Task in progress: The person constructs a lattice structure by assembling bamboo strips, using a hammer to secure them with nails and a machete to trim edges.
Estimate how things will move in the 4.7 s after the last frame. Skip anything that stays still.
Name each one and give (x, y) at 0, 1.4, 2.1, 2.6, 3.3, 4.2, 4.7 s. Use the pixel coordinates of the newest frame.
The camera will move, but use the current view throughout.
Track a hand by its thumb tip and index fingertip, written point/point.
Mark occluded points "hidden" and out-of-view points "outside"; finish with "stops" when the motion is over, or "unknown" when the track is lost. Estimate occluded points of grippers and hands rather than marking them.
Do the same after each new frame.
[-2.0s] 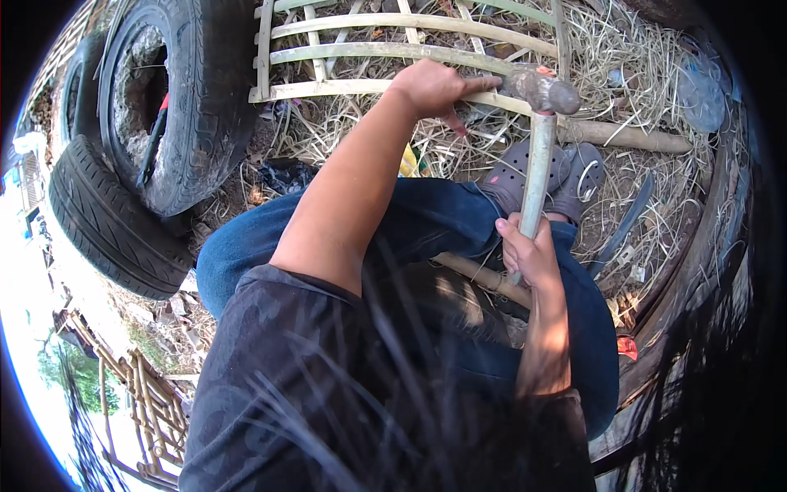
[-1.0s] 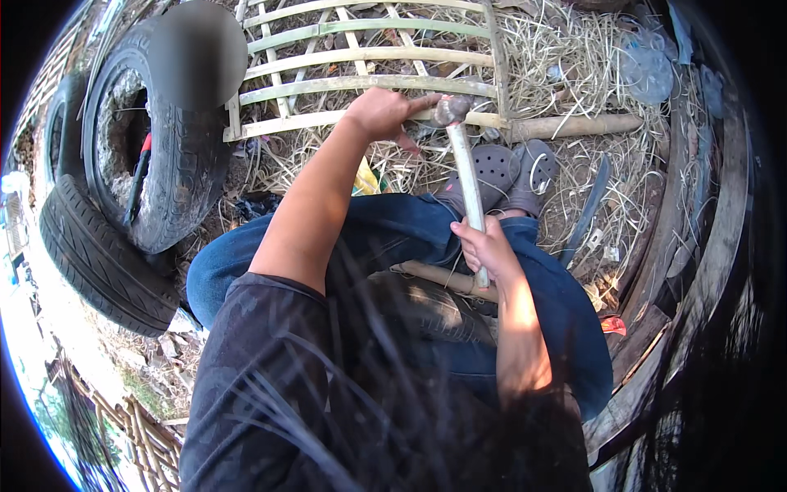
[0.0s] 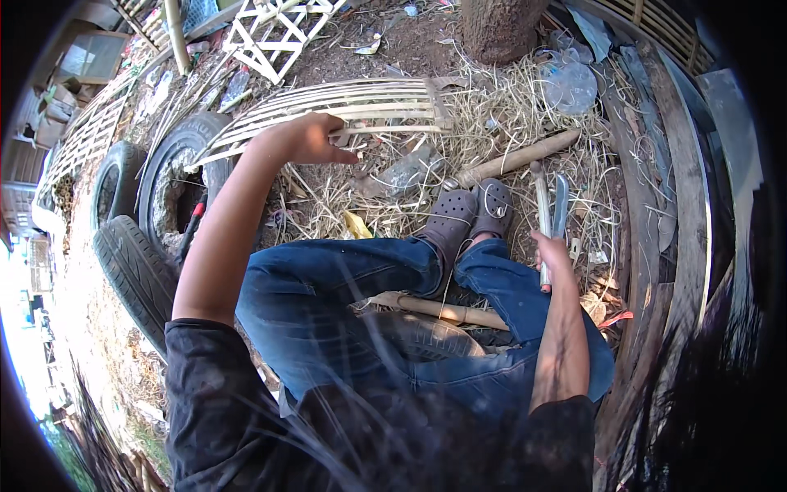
hammer with pale handle: (544, 219) hidden (539, 247) stops
bamboo lattice panel: (330, 106) (321, 35) (338, 2) outside (151, 111) (252, 212) (332, 218)
left hand: (348, 164)/(331, 140) (323, 25)/(280, 10) unknown
right hand: (527, 230)/(532, 243) (511, 228)/(530, 207) (456, 137)/(496, 112) (495, 120)/(523, 99) (393, 226)/(405, 186) (362, 358)/(364, 306) (383, 375)/(388, 335)

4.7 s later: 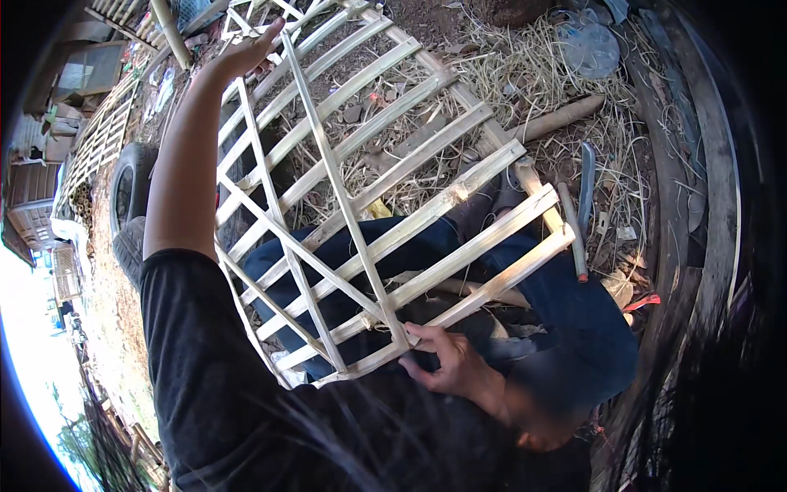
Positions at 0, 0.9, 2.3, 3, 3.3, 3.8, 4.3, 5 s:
bamboo lattice panel: (344, 203) (373, 242) (328, 261) (331, 255) (335, 250) stops
machete: (587, 197) (587, 197) (617, 161) (464, 289) (475, 323) (467, 321) (465, 288) (458, 309)
left hand: (277, 27)/(266, 43) (335, 402)/(270, 326) (334, 399)/(244, 340) (329, 415)/(232, 348) (320, 406)/(223, 348) (317, 399)/(244, 358) (310, 396)/(227, 350) (301, 384)/(233, 349)
right hand: (402, 363)/(406, 323) (477, 387)/(466, 314) (615, 199)/(617, 203) (543, 347)/(546, 329) (559, 358)/(560, 344) (555, 361)/(543, 349) (553, 350)/(545, 330) (546, 350)/(542, 336)

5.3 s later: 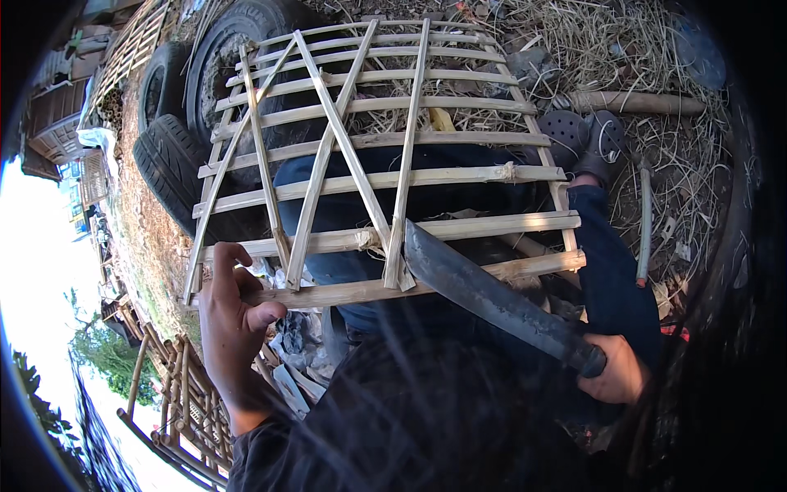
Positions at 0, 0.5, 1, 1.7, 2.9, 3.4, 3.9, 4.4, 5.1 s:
bamboo lattice panel: (369, 141) (367, 133) (367, 145) (359, 138) (359, 135) (355, 137) (345, 141) (309, 133) (305, 129)
machete: (498, 301) (492, 301) (495, 298) (496, 295) (470, 272) (469, 276) (456, 270) (444, 264) (443, 259)
left hand: (289, 314)/(244, 259) (428, 189)/(435, 144) (384, 169)/(398, 127) (250, 258)/(230, 234) (215, 248)/(206, 247) (208, 245)/(199, 244) (205, 240)/(198, 244) (173, 221)/(164, 227) (174, 213)/(161, 220)
right hand: (582, 377)/(581, 360) (575, 372)/(571, 351) (575, 375)/(573, 354) (581, 367)/(584, 349) (550, 367)/(556, 333) (553, 367)/(554, 327) (549, 340)/(555, 310) (532, 349)/(528, 307) (528, 346)/(523, 305)

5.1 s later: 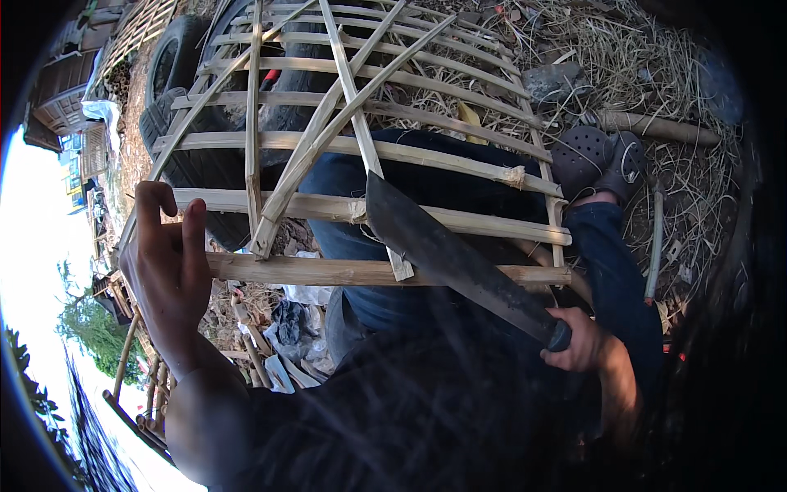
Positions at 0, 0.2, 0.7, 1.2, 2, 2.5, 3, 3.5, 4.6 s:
bamboo lattice panel: (350, 113) (355, 110) (355, 117) (376, 110) (363, 117) (369, 117) (367, 118) (359, 121) (359, 118)
machete: (465, 262) (467, 261) (435, 277) (466, 259) (461, 264) (454, 265) stops
left hand: (188, 195)/(172, 202) (189, 192)/(172, 201) (195, 199)/(176, 205) (199, 196)/(186, 191) (210, 203)/(197, 216) (347, 293)/(290, 199) (390, 270)/(436, 179) (381, 260)/(426, 167) (362, 238)/(407, 176)
right hand: (542, 356)/(539, 315) (545, 359)/(542, 327) (537, 371)/(526, 342) (561, 351)/(553, 319) (555, 352)/(544, 326) (544, 343)/(536, 315) (543, 334)/(535, 302) (537, 334)/(530, 305) (537, 335)/(533, 308)

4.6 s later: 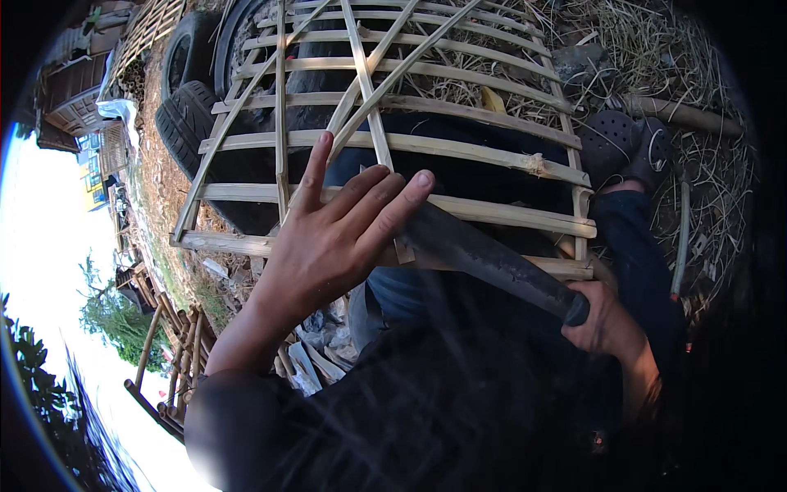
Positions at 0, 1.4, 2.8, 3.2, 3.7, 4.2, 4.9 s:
bamboo lattice panel: (379, 108) (380, 106) (380, 106) (370, 111) (375, 108) (390, 103) (382, 86)
machete: (482, 256) (477, 260) (478, 258) (472, 261) (475, 262) (637, 158) (728, 260)
left hand: (388, 231)/(431, 170) (392, 236)/(452, 196) (390, 233)/(435, 174) (379, 222)/(433, 179) (386, 252)/(431, 179) (305, 284)/(215, 141) (287, 235)/(212, 151)
right hand: (562, 327)/(559, 298) (559, 331)/(560, 297) (560, 332)/(560, 295) (557, 330)/(560, 293) (558, 336)/(560, 297) (652, 314)/(674, 272) (694, 310)/(701, 301)

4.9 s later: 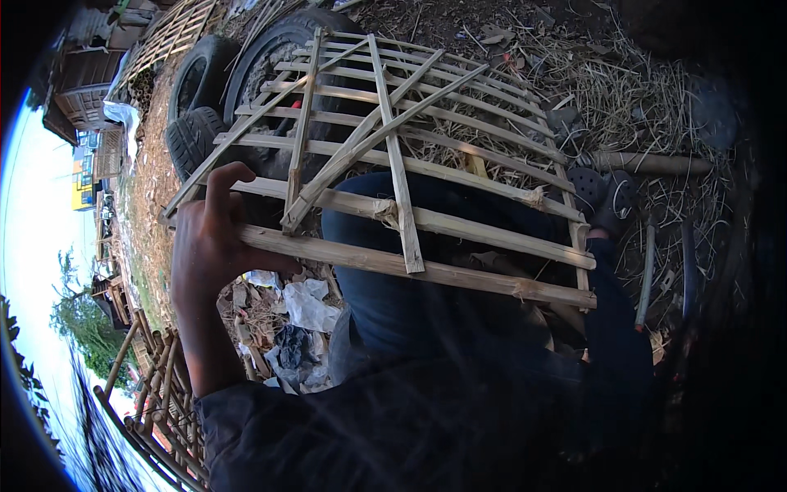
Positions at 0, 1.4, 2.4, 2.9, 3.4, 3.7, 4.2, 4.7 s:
bamboo lattice panel: (391, 141) (460, 61) (520, 5) outside (525, 62) (526, 69) (514, 61) (518, 62)
left hand: (296, 260)/(244, 173) (257, 99)/outside unknown
right hand: (669, 338)/(675, 329) (558, 175)/(584, 157) (689, 161)/(707, 162) (697, 91)/(706, 82) (625, 167)/(626, 152) (612, 175)/(611, 161) (610, 146)/(606, 134) (532, 141)/(541, 135)

